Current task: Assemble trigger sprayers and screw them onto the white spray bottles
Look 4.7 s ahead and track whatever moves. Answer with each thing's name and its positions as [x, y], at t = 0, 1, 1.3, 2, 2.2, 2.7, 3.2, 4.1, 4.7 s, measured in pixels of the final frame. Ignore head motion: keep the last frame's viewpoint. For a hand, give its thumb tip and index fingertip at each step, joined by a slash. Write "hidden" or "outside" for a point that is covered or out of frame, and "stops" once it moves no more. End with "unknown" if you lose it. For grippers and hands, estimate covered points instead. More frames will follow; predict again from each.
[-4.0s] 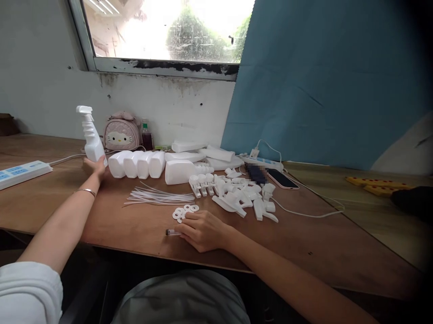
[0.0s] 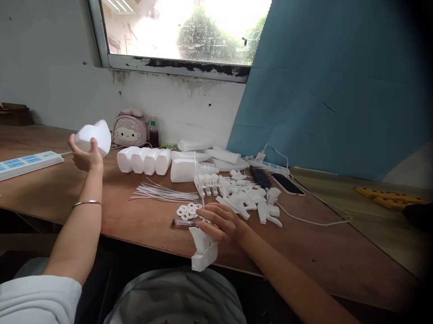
white spray bottle: [95, 138] [116, 157] [112, 158] stops
white trigger sprayer: [204, 248] [196, 237] [192, 222] [199, 185] [196, 189] [193, 184] [192, 184] [186, 180] [144, 158]
thin white dip tube: [199, 182] [201, 181] [217, 192] [257, 220] [262, 213] [268, 199] hidden hidden [219, 213]
left hand: [90, 137]/[78, 135] [105, 149]/[105, 151] [92, 141]/[88, 140] [205, 196]/[206, 183] [205, 199]/[207, 184] [204, 186]/[207, 186] [202, 195]/[204, 191] [193, 192]/[195, 187] [143, 150]/[152, 154]
right hand: [202, 226]/[204, 230] [198, 217]/[195, 218] [201, 209]/[197, 208] [210, 193]/[207, 175] [207, 194]/[203, 178] [206, 192]/[204, 192] [203, 194]/[203, 198] [195, 191]/[194, 198] [183, 191]/[193, 205]

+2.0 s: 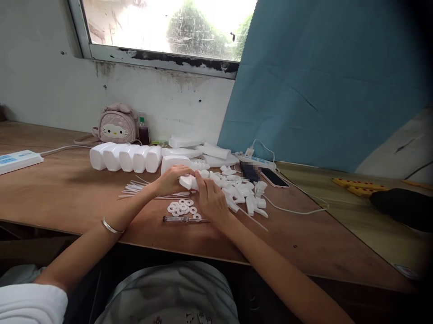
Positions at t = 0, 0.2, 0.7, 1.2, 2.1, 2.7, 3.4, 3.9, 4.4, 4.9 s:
white trigger sprayer: [189, 182] [186, 185] [184, 180] [182, 181] [176, 177] [131, 156] [111, 148] [114, 147] [113, 146] [154, 155]
small clear-handled screwdriver: [183, 220] [183, 220] [183, 220] [183, 220] [183, 220] [183, 220] [183, 220] [183, 220] [183, 220] [172, 219]
thin white dip tube: [245, 213] [250, 206] [254, 193] hidden hidden [208, 208] [145, 188] [147, 185] [150, 187] hidden
left hand: [195, 192]/[196, 179] [195, 195]/[197, 180] [194, 183]/[197, 182] [192, 191]/[195, 187] [183, 188]/[185, 184] [130, 147]/[140, 151] [94, 133]/[113, 133] [98, 133]/[111, 133] [98, 131]/[111, 132] [152, 143]/[157, 149]
right hand: [200, 189]/[197, 171] [197, 190]/[192, 174] [196, 188]/[195, 188] [193, 190]/[194, 194] [186, 187]/[185, 194] [172, 188]/[183, 202] [126, 184]/[139, 188] [157, 192]/[159, 193] [175, 192]/[175, 194] [171, 223]/[176, 216]

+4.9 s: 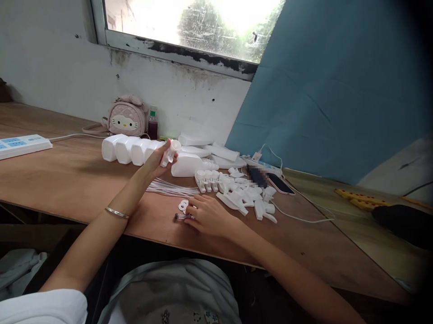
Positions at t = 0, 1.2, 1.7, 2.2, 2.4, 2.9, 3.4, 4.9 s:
white trigger sprayer: [170, 151] [190, 177] [191, 179] [192, 181] [192, 177] [192, 176] [191, 177] [189, 179]
small clear-handled screwdriver: [184, 217] [210, 190] [216, 186] [226, 174] [216, 188] [211, 192] [211, 192] [215, 186]
left hand: [171, 139]/[175, 145] [197, 169]/[194, 179] unknown
right hand: [185, 221]/[189, 215] [208, 191]/[207, 187] [212, 187]/[213, 183] [226, 173]/[226, 173] [213, 189]/[214, 185] [208, 193]/[209, 190] [208, 194]/[208, 190] [210, 187]/[212, 184]

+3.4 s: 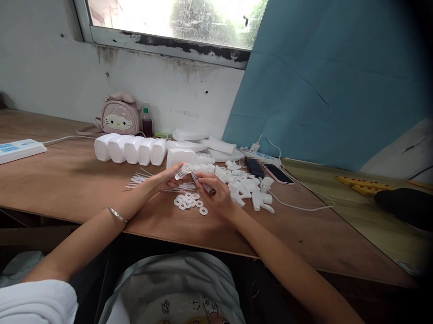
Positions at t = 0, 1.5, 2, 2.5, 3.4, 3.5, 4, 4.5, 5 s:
small clear-handled screwdriver: [204, 185] [207, 179] [214, 172] [211, 176] [213, 176] [213, 175] [215, 178] [204, 183] [203, 186]
right hand: [200, 187]/[199, 183] [202, 180]/[203, 177] [207, 175]/[209, 171] [204, 178]/[206, 174] [209, 174]/[211, 171] [207, 176]/[211, 174] [208, 176]/[213, 177] [200, 184]/[204, 185] [200, 185]/[203, 186]

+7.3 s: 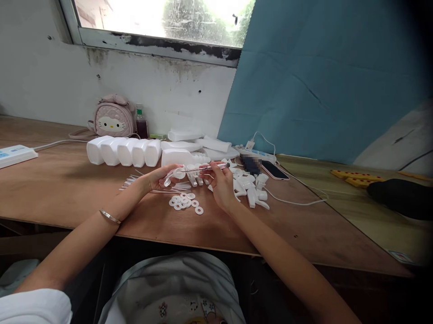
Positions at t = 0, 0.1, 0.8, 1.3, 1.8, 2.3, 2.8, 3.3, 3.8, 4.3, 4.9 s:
white trigger sprayer: [175, 175] [175, 172] [180, 177] [174, 167] [175, 167] [179, 181] [192, 178] [192, 173] stops
small clear-handled screwdriver: [210, 167] [211, 169] [200, 180] [200, 180] [196, 189] [195, 186] [208, 174] [201, 182] [197, 192] [191, 204] [281, 169]
white ring gasket: hidden hidden [192, 181] [192, 188] [187, 213] stops
left hand: [183, 167]/[178, 173] [182, 165]/[178, 172] [189, 171]/[187, 177] [178, 157]/[178, 165] [179, 157]/[180, 166] [187, 172]/[189, 180] [190, 174]/[197, 180] [191, 181]/[190, 181] [180, 193]/[181, 181] [176, 188]/[176, 185] [180, 188]/[180, 182]
right hand: [213, 162]/[213, 166] [219, 160]/[218, 168] [190, 179]/[194, 189] [196, 187]/[198, 194] [189, 200]/[195, 201] [189, 186]/[186, 179] [201, 175]/[200, 176] [209, 184]/[204, 179] [191, 184]/[193, 184] [187, 203]/[178, 202] [282, 174]/[287, 174]

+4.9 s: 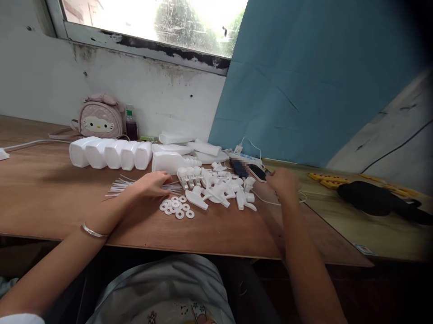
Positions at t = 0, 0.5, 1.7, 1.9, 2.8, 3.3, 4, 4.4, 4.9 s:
white trigger sprayer: [196, 198] [196, 198] [191, 198] [187, 198] stops
left hand: [172, 192]/[172, 185] [178, 210]/[180, 205] [182, 182]/[181, 183] [184, 187]/[184, 187] [183, 187]/[184, 188] [185, 192]/[185, 192] [183, 200]/[184, 196] stops

